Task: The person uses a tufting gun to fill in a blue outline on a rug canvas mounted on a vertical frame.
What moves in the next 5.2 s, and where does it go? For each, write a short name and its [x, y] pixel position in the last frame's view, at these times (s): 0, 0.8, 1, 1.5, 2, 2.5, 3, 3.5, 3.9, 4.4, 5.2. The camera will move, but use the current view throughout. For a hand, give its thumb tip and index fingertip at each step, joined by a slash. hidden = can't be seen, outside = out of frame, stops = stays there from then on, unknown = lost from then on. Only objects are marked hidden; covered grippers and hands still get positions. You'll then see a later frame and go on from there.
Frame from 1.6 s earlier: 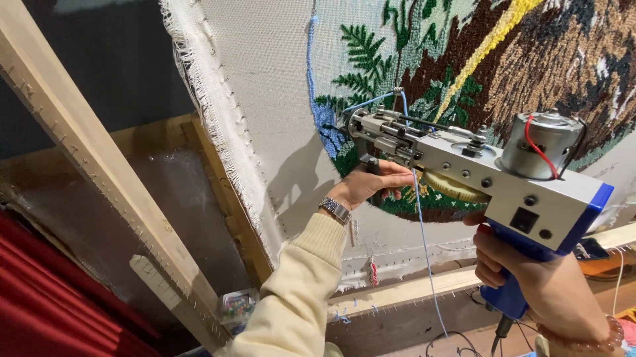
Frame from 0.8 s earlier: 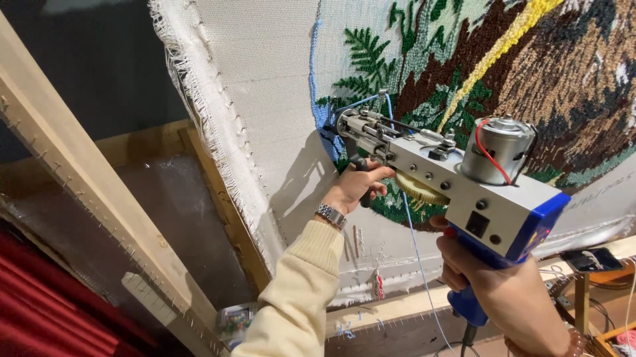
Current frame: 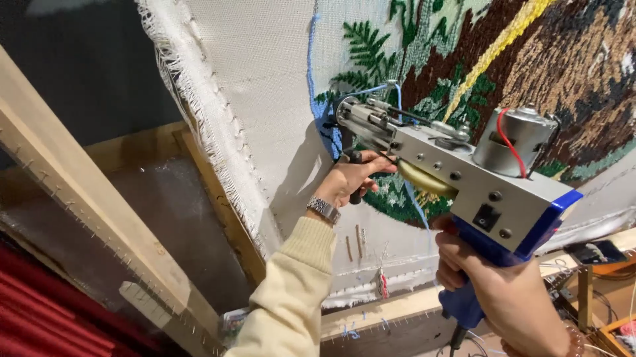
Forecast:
silver and blue tufting gun: [472, 178] [590, 216] [607, 223] [584, 229] [572, 232] [543, 224] [537, 224] [529, 220] [517, 213] [470, 199] [461, 183]
light blue yarn strand: [417, 206] [452, 233] [473, 242] [468, 248] [458, 254] [436, 244] [428, 248] [423, 246] [423, 246] [407, 231] [405, 213]
left hand: [390, 157]/[392, 160] [450, 194]/[460, 191] [449, 208]/[455, 185] [340, 128]/[333, 116] [366, 180]/[366, 182] [433, 209]/[431, 202] [432, 218]/[429, 219] [426, 220]/[424, 218] [426, 216]/[423, 204] [405, 189]/[404, 185] [396, 169]/[389, 163]
right hand: [443, 238]/[427, 226] [557, 280]/[532, 257] [572, 291]/[545, 264] [564, 296]/[542, 271] [554, 300]/[531, 273] [533, 299]/[513, 274] [527, 296]/[507, 269] [519, 294]/[501, 268] [505, 289]/[491, 264] [460, 269]/[450, 251] [447, 239]/[442, 235]

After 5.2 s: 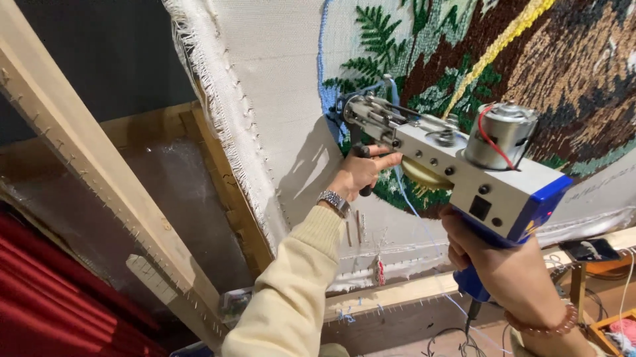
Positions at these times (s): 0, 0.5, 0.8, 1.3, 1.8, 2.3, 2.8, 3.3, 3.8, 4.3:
silver and blue tufting gun: [462, 169] [478, 175] [525, 191] [565, 203] [515, 201] [489, 187] [466, 176] [468, 171] [472, 165] [542, 189]
light blue yarn strand: [406, 198] [412, 204] [424, 212] [452, 222] [422, 228] [410, 220] [399, 205] [405, 199] [409, 196] [433, 213]
left hand: [401, 154]/[393, 150] [410, 165]/[388, 171] [429, 174]/[435, 174] [445, 187]/[451, 179] [430, 195]/[434, 192] [419, 182]/[421, 182] [404, 166]/[403, 174] [402, 157]/[403, 162] [405, 153]/[405, 157] [434, 176]/[443, 174]
right hand: [446, 218]/[442, 215] [457, 232]/[449, 221] [504, 254]/[490, 237] [535, 266]/[520, 247] [501, 265]/[487, 249] [475, 247]/[470, 228] [448, 229]/[447, 221] [450, 221]/[450, 220] [449, 214]/[448, 212] [517, 249]/[501, 234]

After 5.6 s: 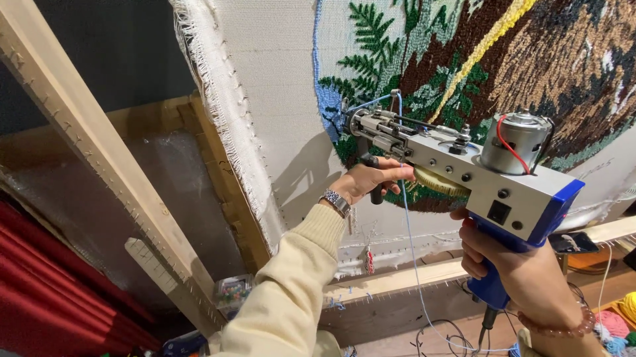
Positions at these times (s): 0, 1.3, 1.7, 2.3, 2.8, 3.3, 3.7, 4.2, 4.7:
silver and blue tufting gun: [477, 174] [450, 155] [489, 160] [524, 174] [492, 181] [464, 171] [447, 166] stops
light blue yarn strand: [406, 206] [414, 185] [405, 188] [430, 201] [405, 206] [401, 199] [390, 191] [395, 188] [402, 189]
left hand: [412, 171]/[415, 176] [393, 143]/[394, 144] [407, 155]/[421, 156] [427, 170]/[431, 165] [420, 176]/[416, 181] [406, 165]/[405, 166] [397, 156]/[390, 157] [393, 149]/[387, 153] [391, 148]/[386, 152]
right hand: [463, 228]/[454, 215] [429, 200]/[429, 188] [468, 212]/[453, 199] [506, 236]/[485, 217] [478, 233]/[466, 220] [454, 224]/[453, 202] [435, 208]/[436, 207] [432, 201]/[426, 192] [428, 206]/[423, 204]

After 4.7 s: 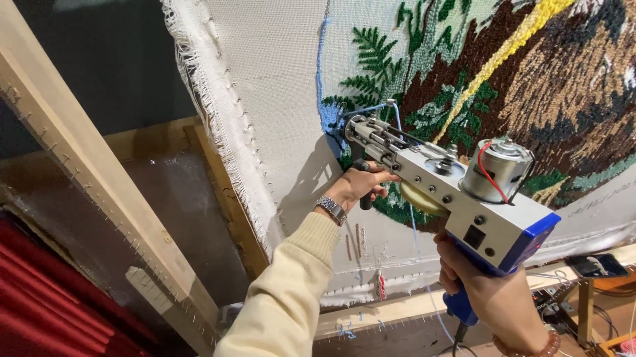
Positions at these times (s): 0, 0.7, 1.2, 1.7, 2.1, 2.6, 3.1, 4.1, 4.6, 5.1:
silver and blue tufting gun: [458, 195] [494, 205] [555, 228] [593, 239] [598, 264] [594, 293] [594, 304] [566, 297] [565, 305] [578, 323]
light blue yarn strand: [412, 218] [441, 231] [488, 248] [467, 242] [466, 271] [493, 286] [496, 293] [474, 287] [466, 297] [469, 309]
left hand: [400, 175]/[394, 179] [405, 190]/[418, 182] [435, 199]/[410, 193] [449, 206]/[463, 216] [457, 237]/[468, 242] [447, 255]/[455, 222] [342, 144]/[341, 135] [364, 165]/[362, 171] [357, 214]/[357, 226] [411, 300]/[386, 258]
right hand: [442, 244]/[437, 241] [470, 264]/[463, 246] [532, 284]/[511, 266] [574, 297]/[538, 274] [576, 321]/[543, 290] [580, 345]/[549, 318] outside/[552, 332] [572, 348]/[533, 331] [590, 353]/[543, 335] outside

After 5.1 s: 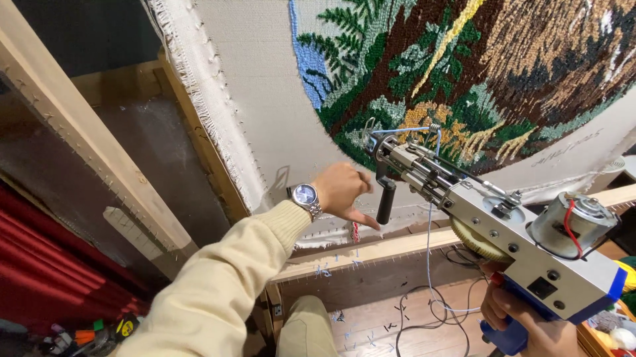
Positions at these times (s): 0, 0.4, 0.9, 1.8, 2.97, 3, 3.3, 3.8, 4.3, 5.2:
silver and blue tufting gun: [519, 244] [549, 255] [546, 256] [515, 243] [496, 200] [496, 196] [492, 170] [474, 152] [469, 152] [463, 144]
light blue yarn strand: [429, 238] [425, 248] [414, 256] [383, 261] [383, 233] [385, 231] [396, 193] [398, 178] stops
left hand: [378, 231]/[359, 197] [412, 222]/[403, 218] [417, 232]/[419, 238] [387, 240]/[383, 239] [385, 205]/[385, 203] [386, 203]/[385, 199] [389, 160]/[391, 166] [390, 139]/[390, 147] [385, 137]/[366, 156] [384, 135]/[384, 140]
right hand: [500, 287]/[487, 279] [526, 306]/[504, 281] [527, 307]/[500, 281] [506, 298]/[480, 281] [489, 246]/[480, 244] [485, 244]/[479, 248] [472, 222]/[465, 213] [447, 208]/[455, 192] [444, 204]/[448, 193] [439, 196]/[447, 177]

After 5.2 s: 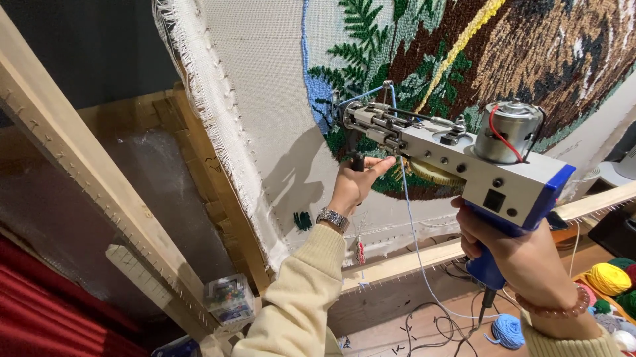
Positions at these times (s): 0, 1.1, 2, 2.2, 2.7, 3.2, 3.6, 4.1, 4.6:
silver and blue tufting gun: [472, 166] [446, 150] [438, 154] [440, 153] [443, 144] [460, 150] [521, 156] [533, 160] [540, 156]
light blue yarn strand: [407, 194] [404, 179] [372, 175] [407, 180] [399, 173] [411, 179] [426, 183] [419, 191] [424, 185]
left hand: [392, 159]/[392, 164] [379, 140]/[378, 140] [372, 134]/[370, 141] [370, 133]/[367, 143] [371, 127]/[366, 135] [384, 147]/[397, 141] [419, 150]/[424, 160] [424, 167]/[429, 168] [423, 155]/[435, 151]
right hand: [459, 217]/[463, 198] [437, 188]/[445, 202] [426, 191]/[431, 190] [426, 191]/[420, 183] [425, 186]/[422, 181] [442, 198]/[440, 185] [499, 207]/[488, 196] [509, 209]/[497, 200] [512, 211]/[499, 199]

